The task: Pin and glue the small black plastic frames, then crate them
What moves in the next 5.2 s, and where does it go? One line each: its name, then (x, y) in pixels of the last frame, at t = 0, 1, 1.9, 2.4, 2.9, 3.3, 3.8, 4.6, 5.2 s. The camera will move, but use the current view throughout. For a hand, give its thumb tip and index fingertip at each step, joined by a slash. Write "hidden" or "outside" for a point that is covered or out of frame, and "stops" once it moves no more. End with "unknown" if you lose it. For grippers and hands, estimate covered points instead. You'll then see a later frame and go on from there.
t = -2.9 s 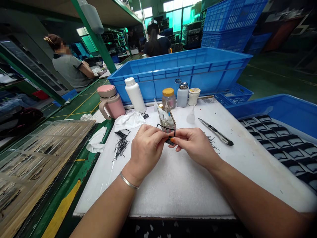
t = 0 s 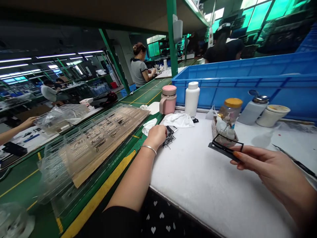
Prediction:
small black plastic frame: (226, 147) (235, 144) (235, 148) stops
left hand: (164, 134)/(167, 135) (221, 141)/(222, 143) (226, 149)/(228, 151) (224, 148)/(226, 152) (222, 148)/(224, 151) (225, 149)/(228, 152) (230, 146)/(225, 146) stops
right hand: (232, 153)/(229, 150) (242, 144)/(237, 148) (239, 146)/(230, 145) (238, 145)/(230, 146) (234, 149)/(229, 146) (234, 151)/(230, 146) (237, 149)/(233, 145) (235, 151)/(230, 146) (236, 151)/(230, 146)

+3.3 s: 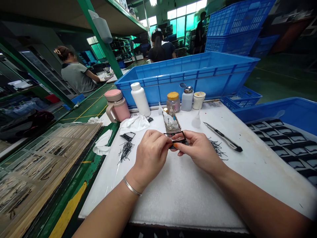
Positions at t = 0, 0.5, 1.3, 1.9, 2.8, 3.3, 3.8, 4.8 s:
small black plastic frame: (176, 139) (176, 139) (174, 140) (175, 139) (174, 138) (172, 140) stops

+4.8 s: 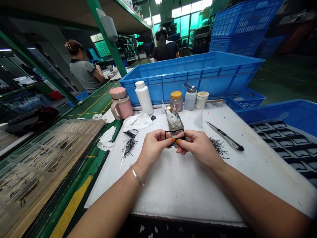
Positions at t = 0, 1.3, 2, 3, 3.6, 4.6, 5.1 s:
small black plastic frame: (175, 138) (177, 135) (179, 138) (180, 139) (169, 133) (172, 137) (171, 136)
left hand: (176, 139)/(173, 140) (171, 135)/(173, 138) (171, 136)/(173, 139) (176, 143)/(183, 138) (169, 134)/(170, 131) (170, 135)/(168, 134) (168, 135)/(166, 133)
right hand: (176, 141)/(175, 140) (184, 129)/(183, 137) (184, 129)/(182, 136) (185, 129)/(183, 137) (175, 138)/(172, 142) (178, 140)/(184, 150) (180, 135)/(182, 145)

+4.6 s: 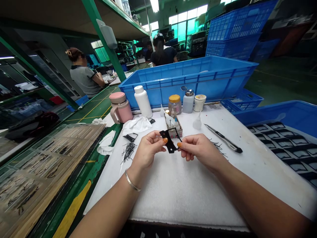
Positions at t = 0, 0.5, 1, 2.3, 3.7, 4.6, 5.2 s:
small black plastic frame: (170, 140) (169, 139) (173, 138) (178, 142) (177, 139) (176, 142) (175, 143)
left hand: (168, 139)/(167, 138) (166, 139)/(164, 136) (167, 144)/(173, 140) (164, 151)/(164, 151) (165, 142)/(169, 142) (169, 144)/(170, 146) (168, 143)/(169, 146)
right hand: (176, 143)/(182, 153) (178, 138)/(181, 148) (182, 132)/(177, 137) (179, 138)/(180, 131) (180, 140)/(179, 135) (178, 141)/(176, 138) (176, 144)/(175, 137)

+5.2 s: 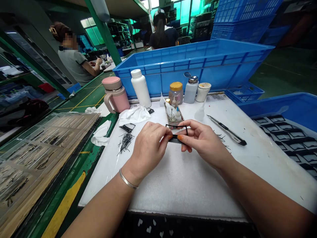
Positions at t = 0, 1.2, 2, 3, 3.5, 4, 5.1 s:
left hand: (169, 135)/(170, 137) (171, 134)/(168, 123) (171, 133)/(168, 135) (172, 134)/(168, 136) (173, 134)/(170, 136) (173, 135)/(171, 137) (172, 135)/(167, 138)
right hand: (178, 135)/(177, 127) (180, 136)/(179, 127) (176, 136)/(175, 134) (177, 137)/(177, 135) (177, 137)/(177, 134) (178, 138)/(178, 136) (184, 124)/(178, 128)

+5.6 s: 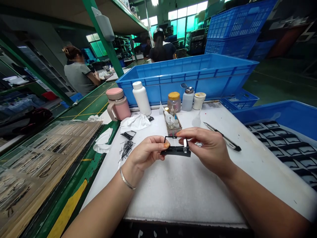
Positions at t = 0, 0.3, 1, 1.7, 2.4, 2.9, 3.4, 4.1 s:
small black plastic frame: (176, 146) (177, 147) (174, 134) (170, 137) (172, 138) (176, 147) (182, 142) (180, 141)
left hand: (170, 146)/(168, 147) (171, 145)/(174, 141) (176, 142)/(176, 130) (167, 136)/(172, 133) (168, 137)/(173, 132) (171, 140)/(170, 140) (178, 148)/(181, 143) (179, 147)/(184, 147)
right hand: (186, 140)/(177, 136) (186, 140)/(179, 140) (180, 136)/(180, 139) (175, 138)/(176, 143) (177, 136)/(177, 141) (181, 137)/(182, 141) (185, 132)/(186, 139) (195, 124)/(192, 128)

